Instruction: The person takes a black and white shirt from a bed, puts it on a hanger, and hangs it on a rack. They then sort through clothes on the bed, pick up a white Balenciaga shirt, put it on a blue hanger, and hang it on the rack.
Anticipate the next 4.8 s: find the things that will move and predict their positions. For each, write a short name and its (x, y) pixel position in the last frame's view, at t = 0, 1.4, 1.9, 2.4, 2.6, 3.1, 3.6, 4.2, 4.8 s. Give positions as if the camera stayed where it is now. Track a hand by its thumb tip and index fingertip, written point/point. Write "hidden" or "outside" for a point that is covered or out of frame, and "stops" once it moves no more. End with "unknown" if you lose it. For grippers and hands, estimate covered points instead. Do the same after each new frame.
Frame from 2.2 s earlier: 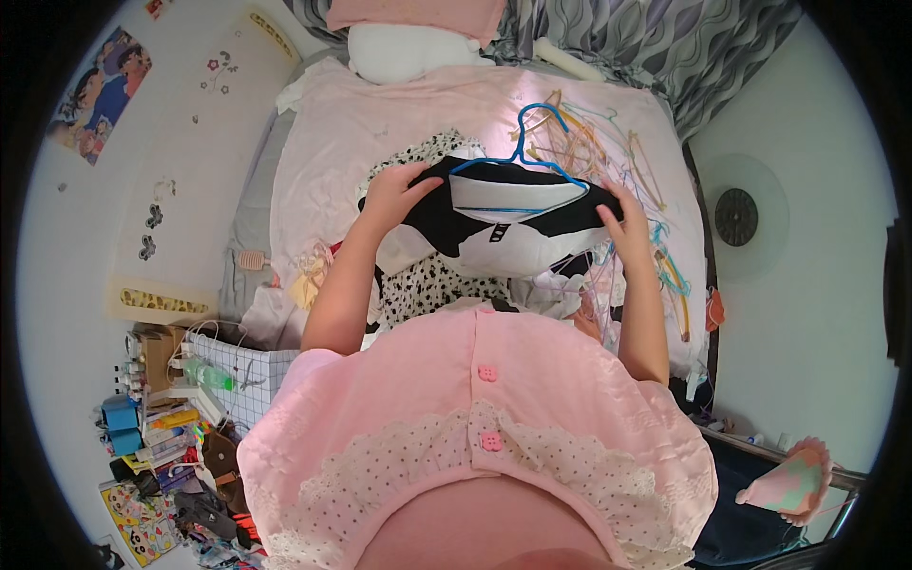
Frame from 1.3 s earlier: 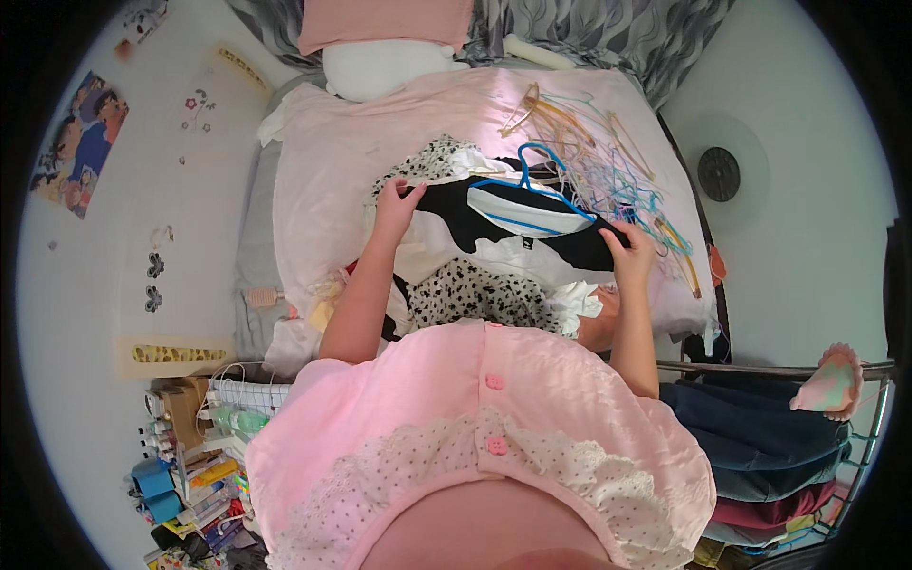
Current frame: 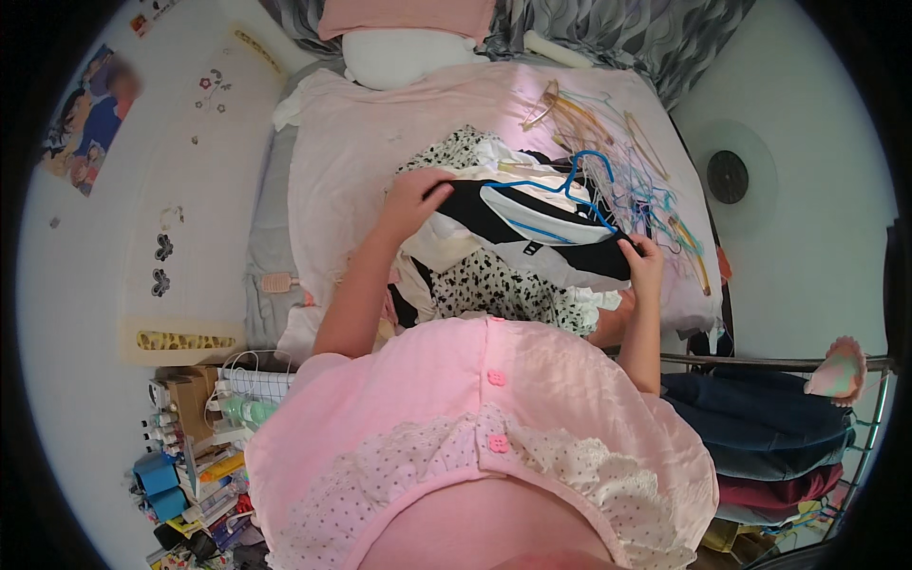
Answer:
black and white shirt: (524, 245) (644, 470) (593, 546) (581, 541) (593, 530) (588, 533) (587, 551) (589, 548) (630, 507)
blue plastic hanger: (559, 197) (696, 460) (637, 547) (632, 540) (647, 522) (654, 535) (659, 549) (663, 526) (700, 507)
left hand: (447, 191)/(451, 177) (667, 396)/(676, 388) (625, 524)/(640, 516) (621, 530)/(614, 525) (628, 510)/(622, 511) (627, 543)/(630, 539) (627, 565)/(643, 551) (630, 539)/(640, 533) (666, 508)/(669, 508)
right hand: (620, 243)/(624, 241) (669, 521)/(679, 525) outside (604, 569)/outside (593, 548)/(606, 549) (583, 540)/(603, 529) (578, 552)/(594, 549) (585, 560)/(599, 552) (705, 509)/(712, 509)

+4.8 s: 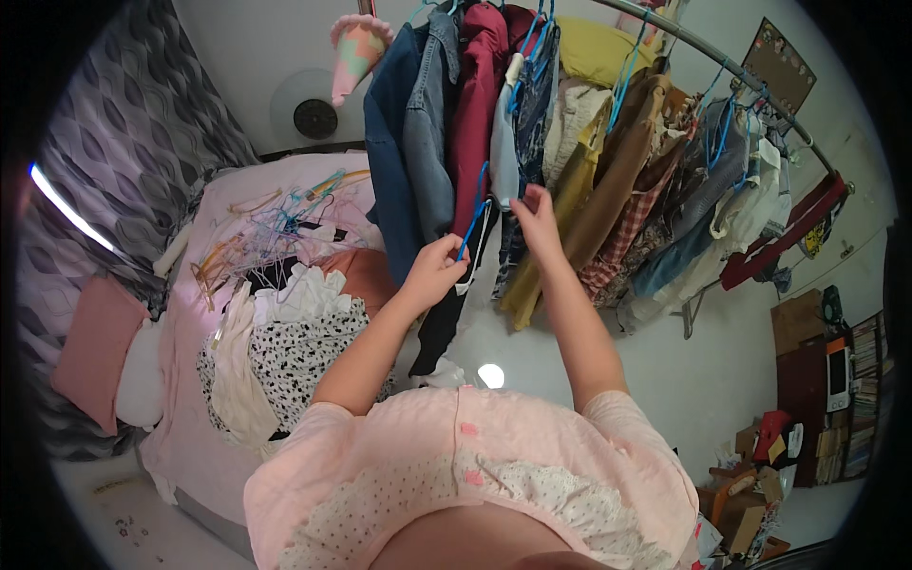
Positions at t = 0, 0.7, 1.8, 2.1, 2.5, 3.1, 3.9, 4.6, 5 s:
black and white shirt: (446, 313) (449, 238) (543, 194) (543, 185) (557, 174) (557, 104) (532, 100) (498, 152) (498, 152)
blue plastic hanger: (475, 217) (487, 141) (563, 104) (565, 93) (559, 84) (572, 23) (542, 16) (512, 18) (512, 18)
light blue sleeveless top: (504, 142) (541, 142) (641, 167) (629, 174) (643, 172) stops
left hand: (464, 265)/(464, 260) (472, 195)/(473, 191) (544, 137)/(546, 134) (556, 130)/(558, 126) (573, 128)/(565, 114) (559, 111)/(556, 77) (540, 148)/(523, 98) (445, 248)/(430, 219) (334, 337)/(311, 321)
right hand: (510, 201)/(526, 188) (537, 104)/(537, 95) (709, 165)/(708, 155) (703, 165)/(719, 152) (593, 152)/(601, 131) (569, 91)/(565, 68) (537, 102)/(538, 84) (456, 229)/(463, 224) (359, 309)/(367, 282)

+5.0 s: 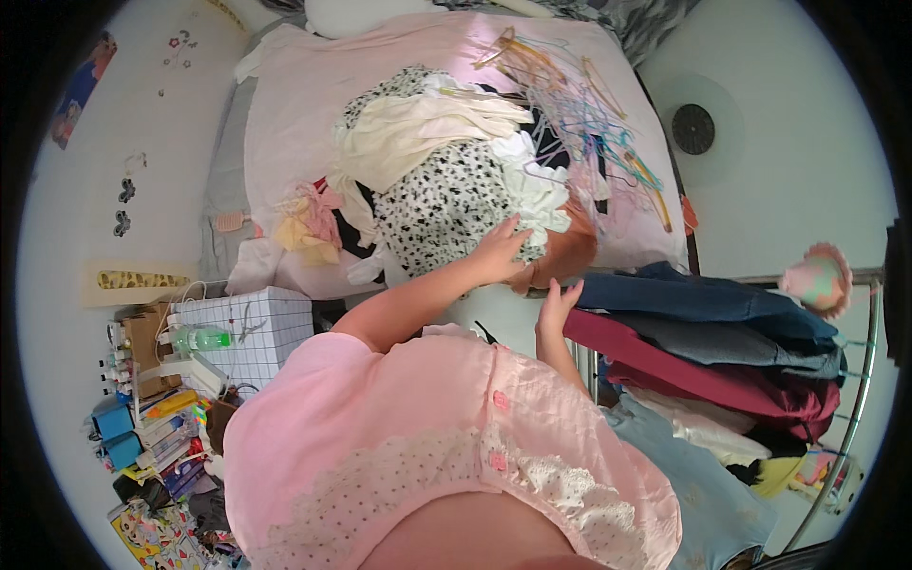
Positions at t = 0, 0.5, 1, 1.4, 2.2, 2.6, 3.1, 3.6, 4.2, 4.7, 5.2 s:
cream shirt with black collar: (420, 131) (420, 131) (420, 131) (412, 130) (502, 145) (473, 114) (466, 81) (473, 149) (463, 153) (462, 156) (469, 124)
left hand: (520, 266)/(531, 233) (441, 197)/(430, 176) (436, 184)/(426, 174) (426, 195)/(419, 188) (423, 148)/(420, 146) (477, 88)/(477, 84) (407, 80)/(409, 74) (423, 162)/(424, 156) (420, 171)/(423, 165) (432, 166)/(425, 173) (437, 116)/(431, 112)
right hand: (552, 280)/(580, 279) (503, 203)/(533, 189) (486, 162)/(483, 130) (472, 140)/(470, 138) (580, 144)/(578, 143) (476, 122)/(477, 93) (516, 53)/(511, 41) (504, 167)/(501, 133) (463, 152)/(453, 139) (481, 160)/(481, 155) (497, 99)/(506, 107)

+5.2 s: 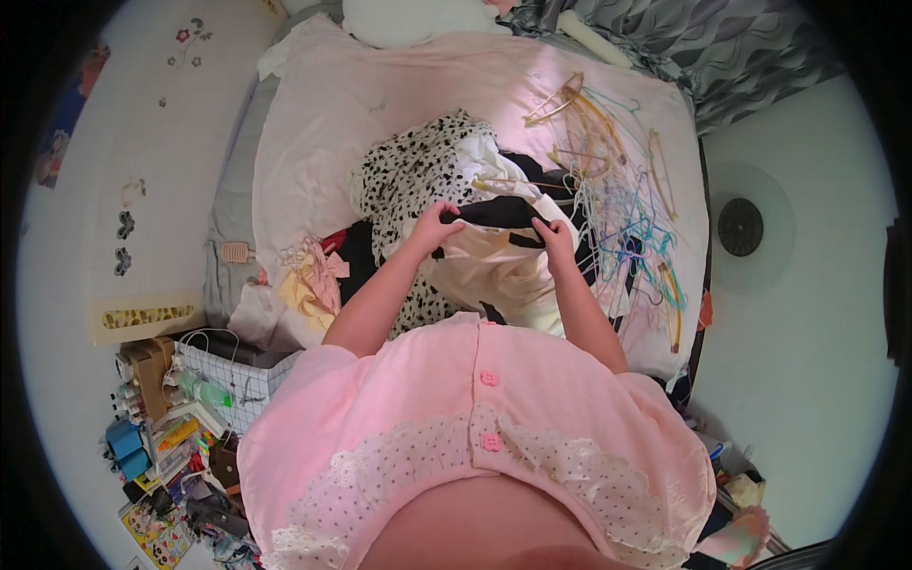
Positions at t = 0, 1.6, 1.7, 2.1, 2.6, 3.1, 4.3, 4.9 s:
cream shirt with black collar: (494, 259) (489, 303) (489, 307) (489, 309) (499, 303) (523, 289) (529, 277) (530, 275)
left hand: (462, 226)/(456, 217) (433, 257)/(426, 248) (433, 258)/(426, 249) (433, 279)/(427, 273) (455, 286)/(453, 280) (502, 259)/(507, 248) (500, 281)/(502, 271) (503, 280)/(505, 270)
right hand: (538, 218)/(545, 227) (531, 299)/(535, 286) (533, 299)/(537, 287) (532, 321)/(543, 323) (554, 320)/(548, 309) (604, 294)/(605, 287) (614, 251)/(609, 243) (624, 274)/(614, 280)

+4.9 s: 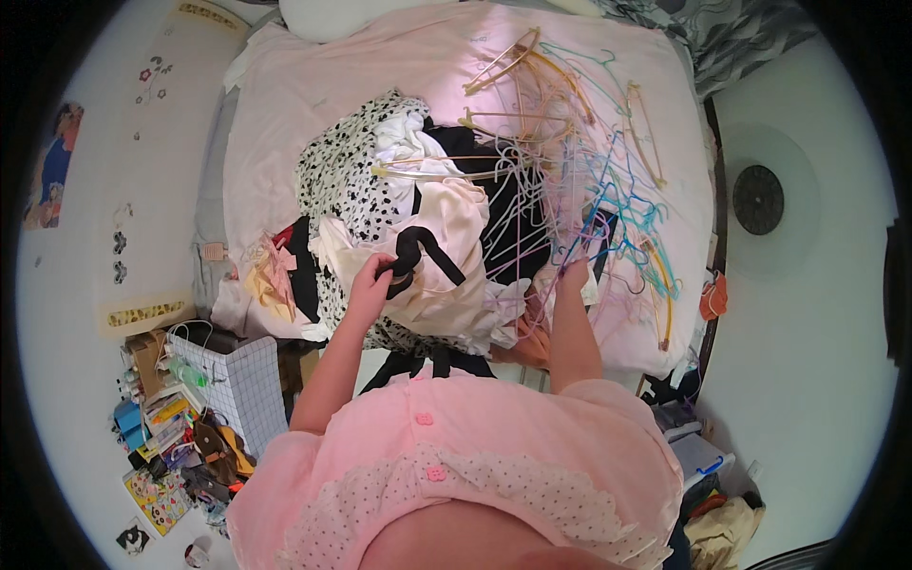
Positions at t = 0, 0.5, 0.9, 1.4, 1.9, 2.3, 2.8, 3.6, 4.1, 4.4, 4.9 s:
blue plastic hanger: (598, 211) (600, 235) (603, 224) (608, 216) (598, 239) (589, 243) (588, 243) (594, 242) (623, 247) (615, 258) (592, 236)
right hand: (589, 256)/(574, 264) (594, 268)/(590, 268) (590, 260)/(585, 254) (594, 254)/(592, 248) (577, 279)/(575, 268) (571, 268)/(573, 259) (564, 267)/(563, 264) (562, 275)/(569, 271) (607, 286)/(613, 287) (607, 298)/(610, 301) (575, 259)/(570, 256)

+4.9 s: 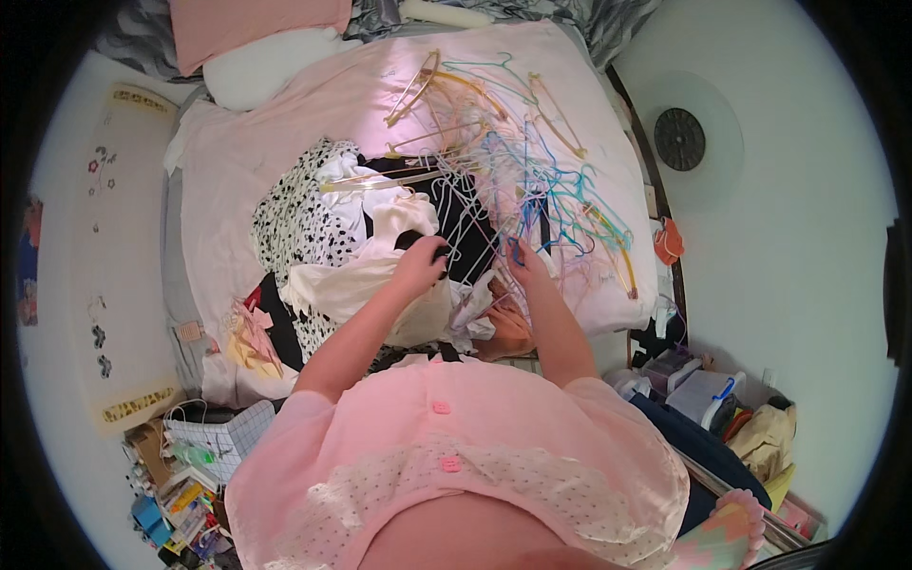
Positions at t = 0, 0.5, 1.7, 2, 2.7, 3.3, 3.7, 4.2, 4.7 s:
cream shirt with black collar: (378, 278) (380, 258) stops
blue plastic hanger: (530, 214) (534, 227) (532, 202) (533, 203) (540, 214) (533, 222) (548, 215) (535, 216) (552, 238)
left hand: (441, 260)/(440, 248) (532, 259)/(529, 261) (519, 237)/(515, 212) (508, 214)/(501, 210) (516, 226)/(510, 224) (504, 243)/(491, 244) (504, 231)/(491, 233) (483, 229)/(470, 235) (512, 262)/(503, 262)
right hand: (522, 239)/(517, 238) (529, 255)/(524, 256) (525, 211)/(529, 224) (535, 215)/(540, 215) (547, 243)/(559, 234) (556, 245)/(563, 243) (595, 235)/(594, 235) (557, 240)/(559, 238) (560, 244)/(554, 233)

